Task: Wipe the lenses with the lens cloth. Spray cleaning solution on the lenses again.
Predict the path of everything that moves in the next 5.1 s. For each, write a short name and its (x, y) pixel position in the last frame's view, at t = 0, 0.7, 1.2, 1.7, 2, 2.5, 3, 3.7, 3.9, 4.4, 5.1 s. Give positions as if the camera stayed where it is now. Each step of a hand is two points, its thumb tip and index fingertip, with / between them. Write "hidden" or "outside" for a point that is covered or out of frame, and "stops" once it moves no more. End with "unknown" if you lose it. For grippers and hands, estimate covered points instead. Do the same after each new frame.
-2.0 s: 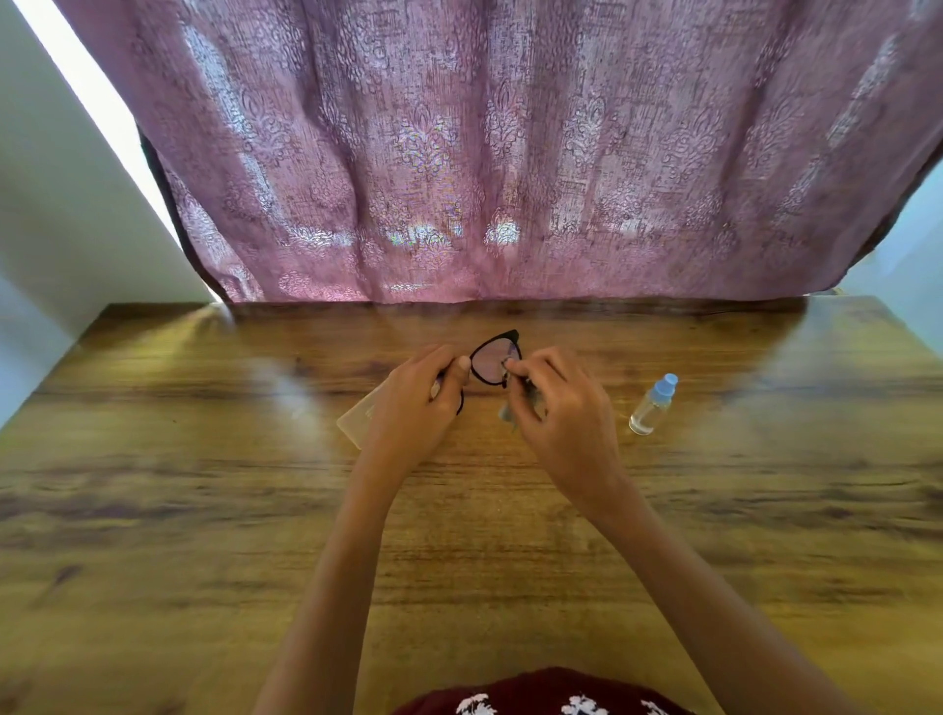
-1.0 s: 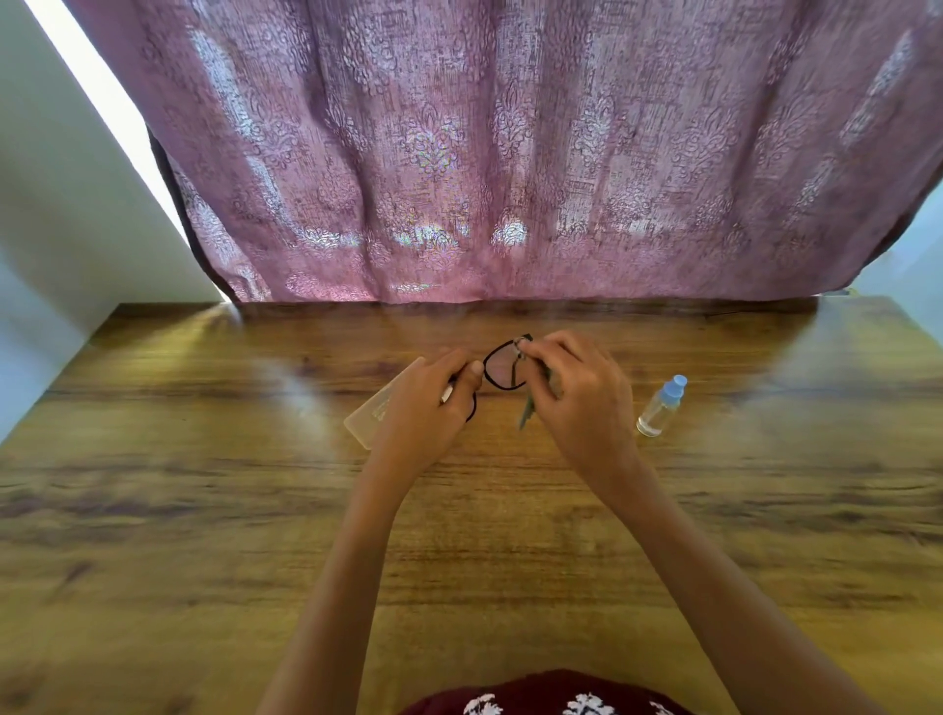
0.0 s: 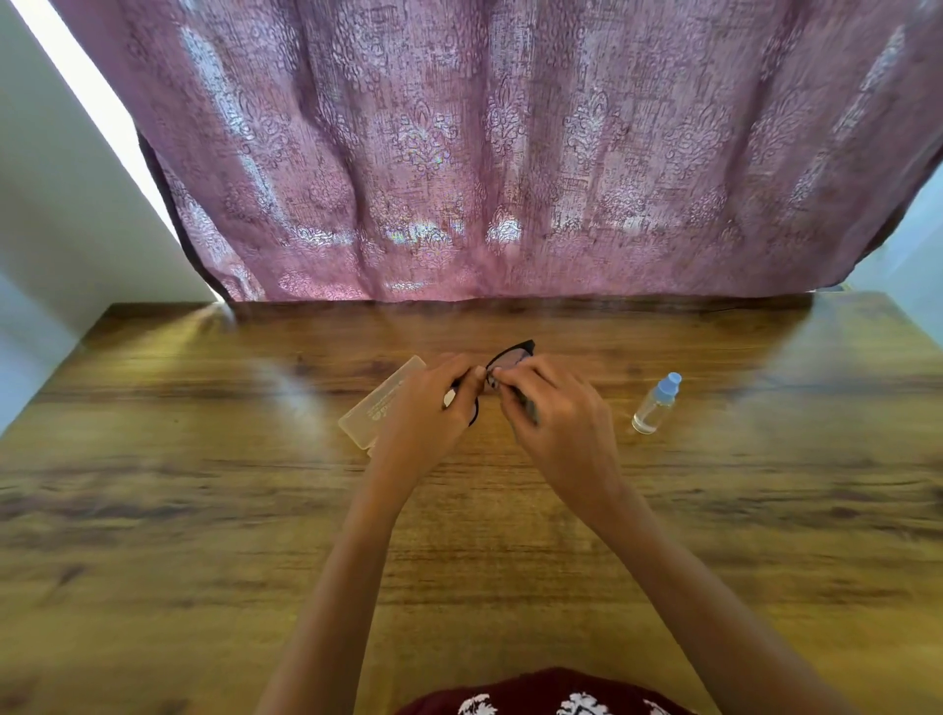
black-framed eyeglasses: (483, 379) (480, 379) (475, 379) (476, 378) (473, 384) (482, 382) (481, 392) (507, 393) (505, 388) (501, 371) (501, 371)
gray lens cloth: (523, 401) (521, 396) (514, 391) (510, 397) (522, 412) (554, 457) stops
left hand: (480, 369)/(489, 388) (476, 367)/(487, 384) (469, 367)/(483, 381) (472, 367)/(472, 389) (465, 373)/(469, 392) (476, 370)/(479, 391) (470, 374)/(480, 386) (482, 379)/(479, 365) (475, 372)/(475, 363) (452, 360)/(452, 348) (449, 361)/(448, 350)
right hand: (505, 380)/(504, 373) (507, 363)/(509, 358) (495, 368)/(495, 365) (492, 381)/(493, 376) (536, 360)/(538, 353) (565, 430)/(564, 422) (560, 362)/(532, 365) (492, 363)/(490, 353) (494, 359)/(493, 348) (630, 390)/(657, 367) (650, 380)/(665, 358)

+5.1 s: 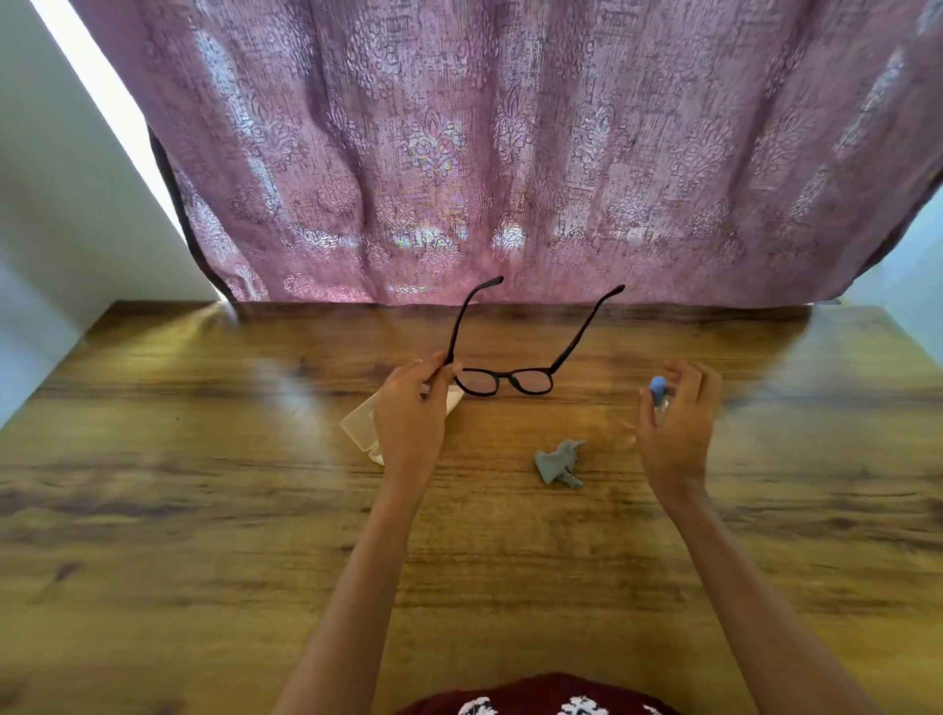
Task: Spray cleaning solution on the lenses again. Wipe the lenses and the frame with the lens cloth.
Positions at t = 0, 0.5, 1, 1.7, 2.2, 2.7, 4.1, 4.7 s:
black-framed eyeglasses: (504, 376) (504, 375) (510, 369) (511, 358) (511, 361) (508, 365) (498, 368) (499, 370)
small clear spray bottle with blue top: (659, 404) (656, 404) (519, 391) (514, 391) (529, 383) (570, 379) (644, 397) (640, 409)
left hand: (453, 364)/(452, 353) (455, 364)/(452, 352) (449, 367)/(447, 354) (445, 370)/(452, 361) (445, 372)/(454, 363) (441, 375)/(446, 369) (439, 377)/(439, 371) (438, 382)/(436, 373)
right hand: (651, 388)/(666, 366) (639, 412)/(667, 367) (498, 403)/(497, 347) (497, 398)/(493, 343) (508, 393)/(509, 344) (546, 393)/(552, 338) (627, 398)/(648, 381) (617, 413)/(635, 405)

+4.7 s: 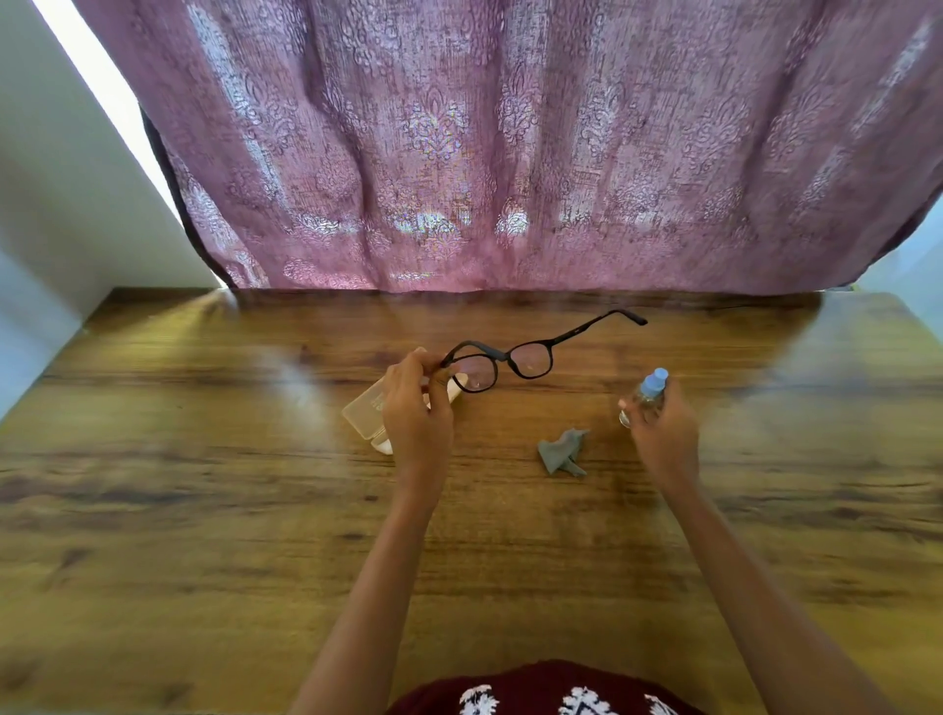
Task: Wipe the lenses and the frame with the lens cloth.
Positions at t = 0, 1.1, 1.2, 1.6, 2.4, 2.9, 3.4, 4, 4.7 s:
gray lens cloth: (561, 453) (543, 447) (515, 430) (505, 392) (501, 385) (503, 384) (503, 387) (496, 398) (499, 386)
left hand: (441, 371)/(439, 361) (439, 368)/(440, 365) (438, 369)/(440, 366) (438, 375)/(447, 372) stops
right hand: (622, 402)/(641, 394) (544, 433)/(548, 426) (536, 418)/(540, 413) (500, 370)/(504, 357) (488, 388)/(493, 372) (485, 387)/(495, 370) (486, 389)/(499, 378) (481, 401)/(495, 389) (477, 383)/(487, 374)

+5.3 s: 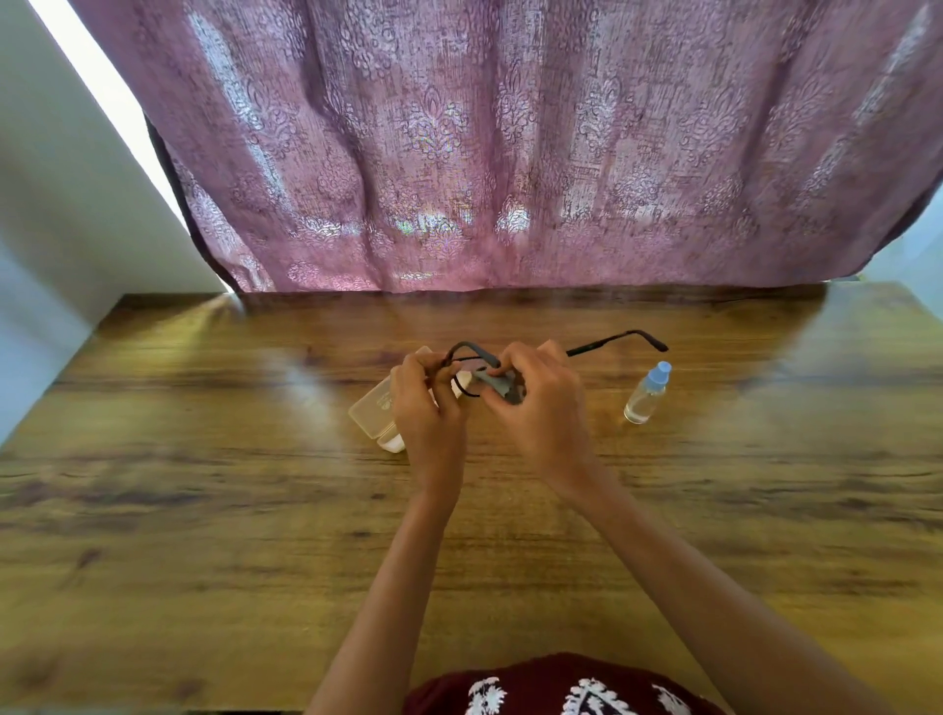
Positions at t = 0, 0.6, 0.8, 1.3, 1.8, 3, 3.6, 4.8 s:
black-framed eyeglasses: (498, 363) (505, 364) (496, 360) (504, 366) (510, 381) (507, 400) (502, 399) (494, 403)
gray lens cloth: (501, 385) (485, 388) (501, 372) (551, 389) (553, 393) (527, 393) (521, 382) (514, 394)
left hand: (434, 376)/(444, 364) (439, 374)/(449, 366) (433, 377)/(444, 363) (428, 383)/(437, 372) (409, 383)/(438, 364) (509, 388)/(514, 415) (503, 388)/(507, 412) (501, 390)/(508, 423)
right hand: (480, 385)/(499, 376) (471, 394)/(484, 380) (483, 373)/(493, 367) (553, 377)/(564, 371) (554, 381)/(567, 373) (538, 391)/(524, 372) (534, 384)/(525, 361) (529, 402)/(517, 384)

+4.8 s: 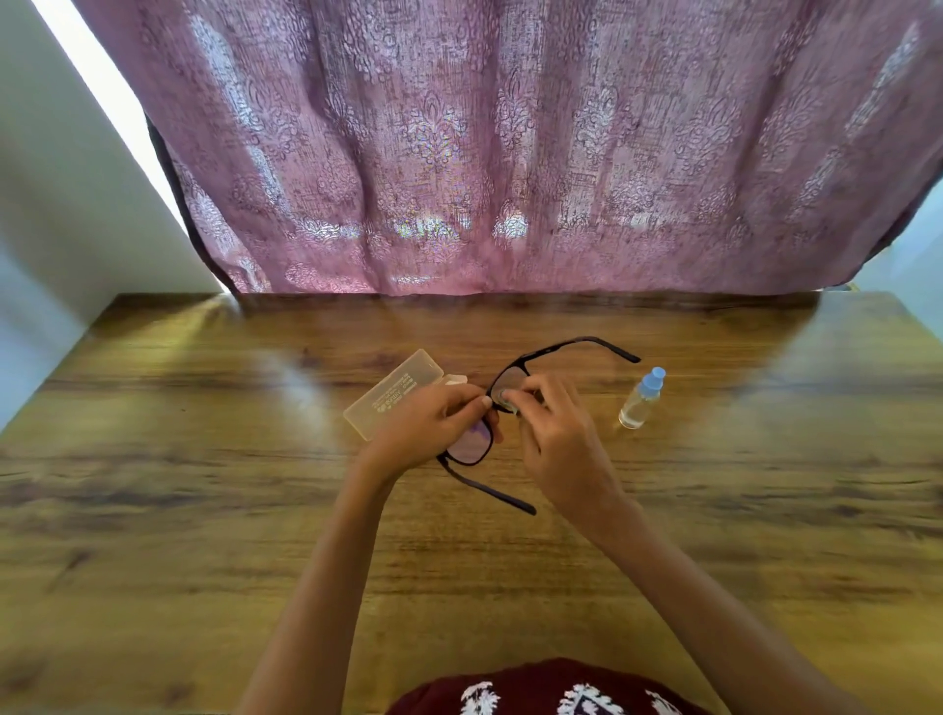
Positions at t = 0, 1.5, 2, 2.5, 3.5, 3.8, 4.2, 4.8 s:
gray lens cloth: (510, 398) (499, 405) (498, 405) (502, 428) (547, 401) (537, 394) (528, 381) (515, 390)
left hand: (496, 393)/(503, 426) (487, 405)/(495, 435) (483, 407)/(494, 438) (477, 403)/(494, 428) (495, 407)/(499, 392) (503, 395)/(501, 394) (499, 391)/(491, 398) (500, 385)/(499, 391)
right hand: (524, 406)/(513, 388) (511, 413)/(502, 390) (510, 411)/(500, 385) (500, 421)/(486, 402) (534, 381)/(517, 372) (527, 376)/(513, 368) (523, 380)/(522, 360) (516, 391)/(507, 374)

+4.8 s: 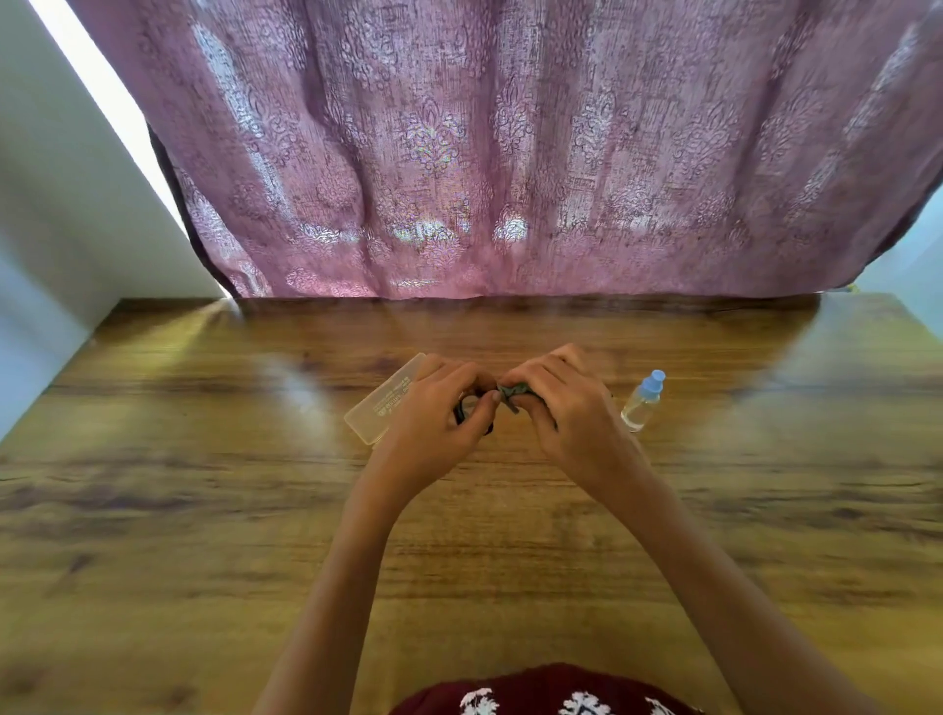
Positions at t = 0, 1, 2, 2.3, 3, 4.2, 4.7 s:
black-framed eyeglasses: (483, 408) (468, 392) (466, 391) (504, 383) (560, 357) (497, 354) (453, 313)
gray lens cloth: (514, 394) (603, 384) (541, 373) (583, 352) (585, 338) (540, 430) (515, 449)
left hand: (499, 389)/(498, 395) (466, 381)/(470, 387) (440, 373)/(474, 373) (462, 436)/(479, 411) (521, 421)/(521, 422) (513, 343)/(521, 365) (451, 275)/(465, 299)
right hand: (516, 394)/(506, 378) (592, 372)/(589, 358) (533, 333)/(518, 340) (562, 316)/(554, 315) (573, 306)/(555, 305) (511, 384)/(499, 396) (481, 419)/(478, 429)

